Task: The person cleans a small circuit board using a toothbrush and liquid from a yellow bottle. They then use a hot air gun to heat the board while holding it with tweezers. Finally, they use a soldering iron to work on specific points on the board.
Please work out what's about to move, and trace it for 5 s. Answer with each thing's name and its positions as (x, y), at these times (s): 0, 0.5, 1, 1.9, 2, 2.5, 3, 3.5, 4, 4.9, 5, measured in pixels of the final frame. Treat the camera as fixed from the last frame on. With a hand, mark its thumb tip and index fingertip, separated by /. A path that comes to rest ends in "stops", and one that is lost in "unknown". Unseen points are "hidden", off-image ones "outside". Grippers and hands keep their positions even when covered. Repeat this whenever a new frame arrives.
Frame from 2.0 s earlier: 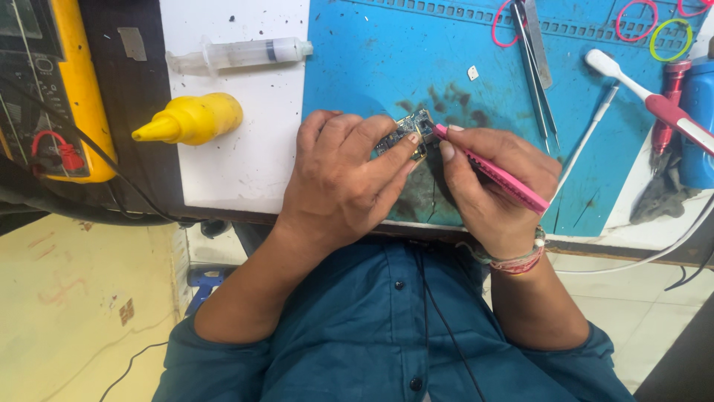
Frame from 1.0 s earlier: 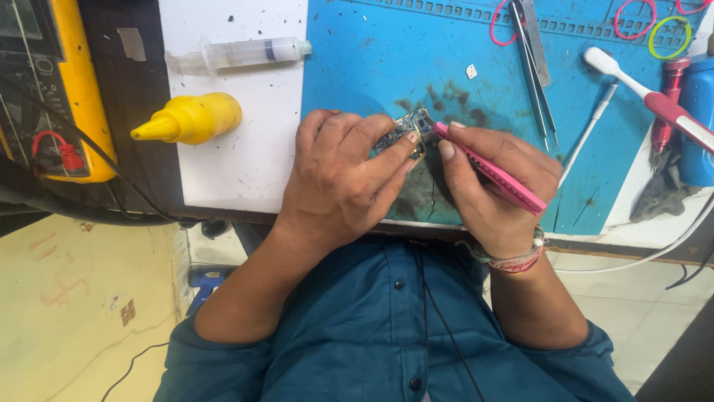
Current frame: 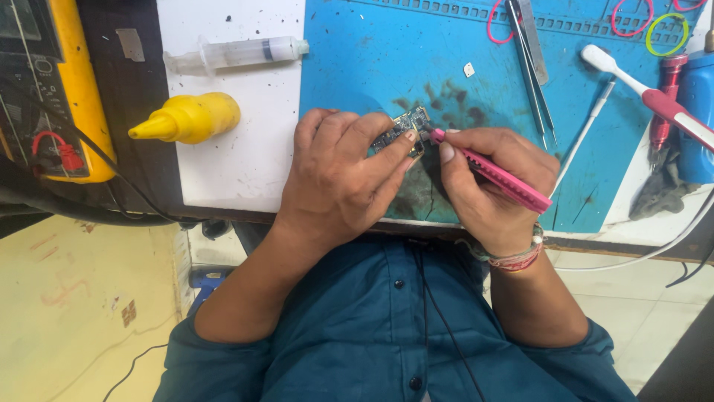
small circuit board: (404, 132) (406, 145) (411, 141) (410, 138) (411, 139) (411, 139) (415, 138) (421, 144) (427, 143) stops
pink utility knife: (490, 170) (501, 165) (498, 180) (470, 171) (470, 172) (470, 172) (502, 168) (521, 139) (511, 156) hidden hidden
left hand: (407, 164)/(411, 133) (399, 184)/(409, 98) (424, 182)/(411, 85) (415, 181)/(398, 92) (414, 181)/(399, 95) (414, 182)/(400, 96) (421, 184)/(399, 100) (419, 179)/(400, 98) (413, 178)/(405, 107) (409, 165)/(414, 89) (409, 161)/(414, 89)
right hand: (448, 142)/(454, 136) (464, 133)/(471, 127) (460, 140)/(471, 135) (431, 143)/(437, 134) (431, 145)/(435, 135) (430, 145)/(434, 135) (458, 145)/(476, 123) (513, 158)/(533, 115) (518, 166)/(525, 125) (481, 150)/(481, 134) (460, 150)/(453, 133)

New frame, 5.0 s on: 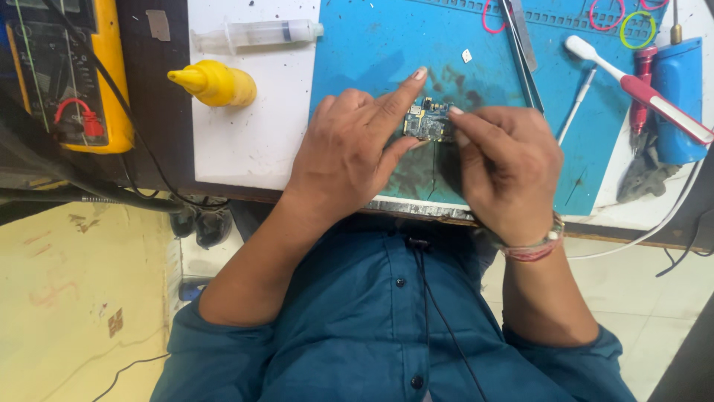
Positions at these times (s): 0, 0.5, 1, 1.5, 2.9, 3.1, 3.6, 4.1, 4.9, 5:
left hand: (413, 145)/(420, 71) (406, 144)/(408, 104) (407, 145)/(408, 108) stops
right hand: (460, 133)/(454, 115) (438, 124)/(439, 120) (443, 128)/(437, 118) (444, 128)/(440, 118) (446, 128)/(436, 117) (444, 126)/(434, 115) (443, 128)/(433, 117) (443, 126)/(435, 118) stops

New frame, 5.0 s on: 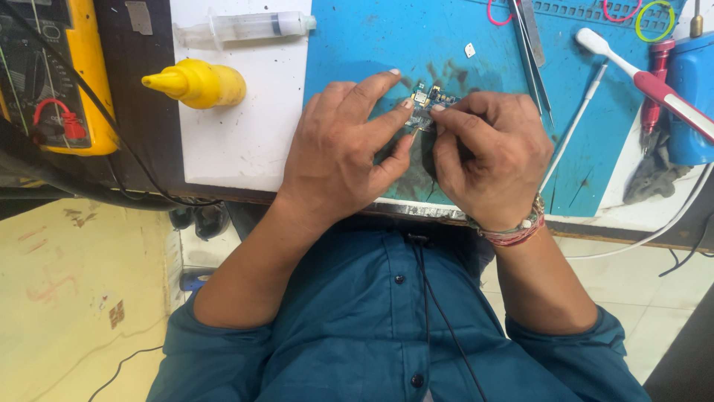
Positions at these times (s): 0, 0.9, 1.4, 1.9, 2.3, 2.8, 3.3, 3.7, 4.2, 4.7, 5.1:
small circuit board: (427, 109) (427, 109) (427, 108) (427, 108) (435, 104) stops
pink utility knife: hidden hidden hidden hidden (527, 136) (578, 96) (591, 96) stops
red and white toothbrush: (649, 86) (649, 86) (649, 86) (649, 86) (649, 86) (649, 86) (662, 73) (522, 144) (518, 154) (524, 139) (526, 140)
yellow squeeze bottle: (202, 85) (202, 85) (202, 85) (202, 85) (202, 85) (202, 85) (202, 85) (202, 85) (202, 85) (202, 85) (347, 107)
left hand: (407, 141)/(407, 105) (406, 141)/(406, 106) (406, 140)/(406, 105) (407, 140)/(408, 106) (405, 142)/(416, 114) (418, 150)/(386, 144) (413, 137)/(433, 65) (408, 148)/(417, 92) (408, 152)/(419, 95) (250, 111)/(124, 81) (321, 106)/(342, 73)
right hand: (446, 123)/(440, 115) (445, 120)/(437, 112) (446, 121)/(436, 112) (445, 122)/(435, 113) (438, 141)/(425, 130) (595, 97)/(591, 80) (631, 79)/(616, 52) (458, 138)/(439, 119) (461, 138)/(442, 126) (498, 116)/(500, 111) (499, 114)/(503, 104)

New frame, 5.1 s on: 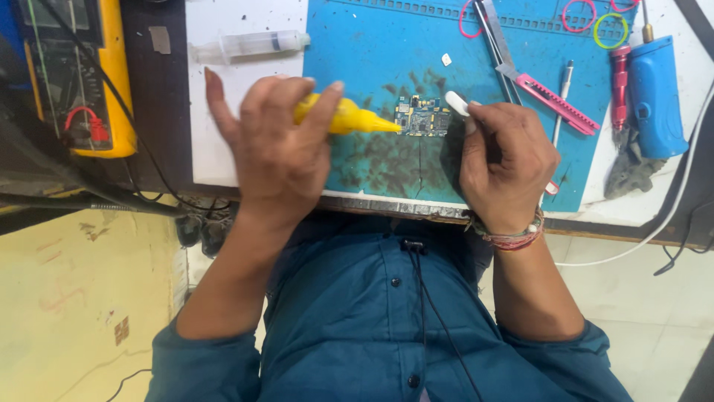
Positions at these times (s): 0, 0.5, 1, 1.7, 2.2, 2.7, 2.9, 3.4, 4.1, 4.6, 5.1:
small circuit board: (422, 117) (422, 117) (422, 117) (422, 117) (418, 114) (420, 114) (421, 112) (420, 115) (422, 117) (412, 125) (409, 127)
red and white toothbrush: (502, 143) (503, 141) (503, 145) (496, 146) (488, 137) (493, 135) (493, 135) (483, 137) (495, 146) (487, 137) (477, 155)
yellow squeeze bottle: (337, 115) (352, 108) (333, 110) (206, 95) stops
left hand: (316, 119)/(333, 89) (328, 107)/(357, 91) (314, 118)/(328, 82) (287, 149)/(158, 142) (395, 149)/(403, 99) (398, 148)/(404, 98) (398, 148)/(404, 98) (398, 151)/(404, 99) (398, 155)/(402, 101) (404, 158)/(393, 105) (408, 162)/(383, 144)
right hand: (473, 119)/(475, 109) (472, 119)/(474, 109) (471, 123)/(469, 112) (456, 127)/(454, 117) (430, 131)/(421, 125) (432, 131)/(421, 125) (428, 129)/(420, 126) (425, 130)/(416, 124) (433, 142)/(426, 134) (437, 119)/(439, 110) (433, 134)/(434, 123)

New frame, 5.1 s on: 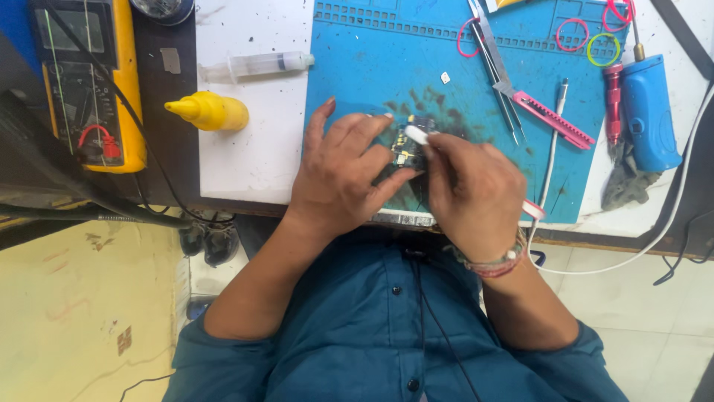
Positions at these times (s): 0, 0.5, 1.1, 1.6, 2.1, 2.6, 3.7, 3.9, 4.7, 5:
small circuit board: (409, 143) (395, 143) (397, 142) (394, 140) (396, 140) (398, 142) (393, 143) (394, 139) (394, 143) (392, 137)
red and white toothbrush: (474, 171) (484, 171) (469, 167) (494, 159) (488, 166) (464, 168) (473, 150) (489, 165) (579, 145) (596, 101)
left hand: (408, 177)/(384, 160) (403, 177)/(389, 119) (401, 178)/(394, 121) (401, 179)/(390, 119) (402, 178)/(393, 118) (403, 180)/(396, 119) (399, 176)/(391, 114) (400, 177)/(392, 115) (401, 177)/(388, 118) (404, 171)/(374, 115)
right hand: (432, 151)/(433, 140) (443, 168)/(436, 161) (433, 170)/(418, 162) (438, 167)/(424, 158) (430, 168)/(419, 160) (432, 169)/(418, 157) (431, 144)/(416, 134) (431, 159)/(416, 152) (538, 135)/(527, 127) (559, 121)/(562, 101)

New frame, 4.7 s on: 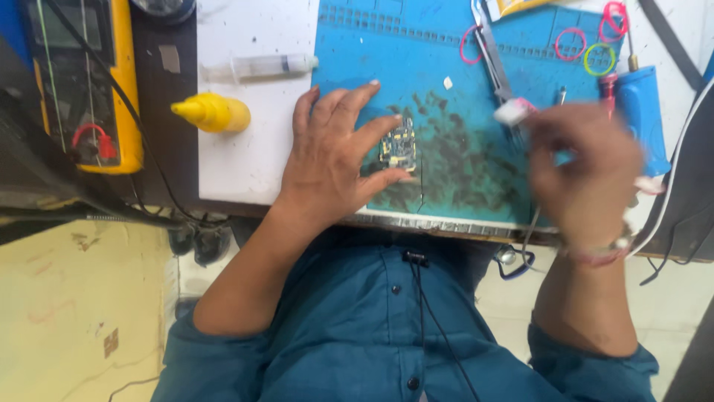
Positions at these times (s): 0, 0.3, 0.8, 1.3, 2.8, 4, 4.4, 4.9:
red and white toothbrush: (580, 148) (597, 105) (606, 113) stops
long metal tweezers: (499, 85) (499, 85) (504, 88) (549, 140) (455, 160) (466, 162) (470, 170) (477, 173)
black and yellow hot air gun: hidden hidden outside outside (294, 113) (318, 75) (321, 71) (325, 75)
left hand: (405, 179)/(393, 121) (408, 174)/(378, 117) (341, 228)/(300, 189) (46, 167)/(17, 168) (249, 72)/(242, 67) (344, 38)/(333, 61) stops
right hand: (541, 138)/(531, 131) (562, 124)/(566, 105) (501, 119)/(517, 106) (508, 142)/(523, 131) (400, 172)/(444, 137) (442, 161)/(452, 140) (441, 161)/(452, 145) (444, 162)/(453, 147)

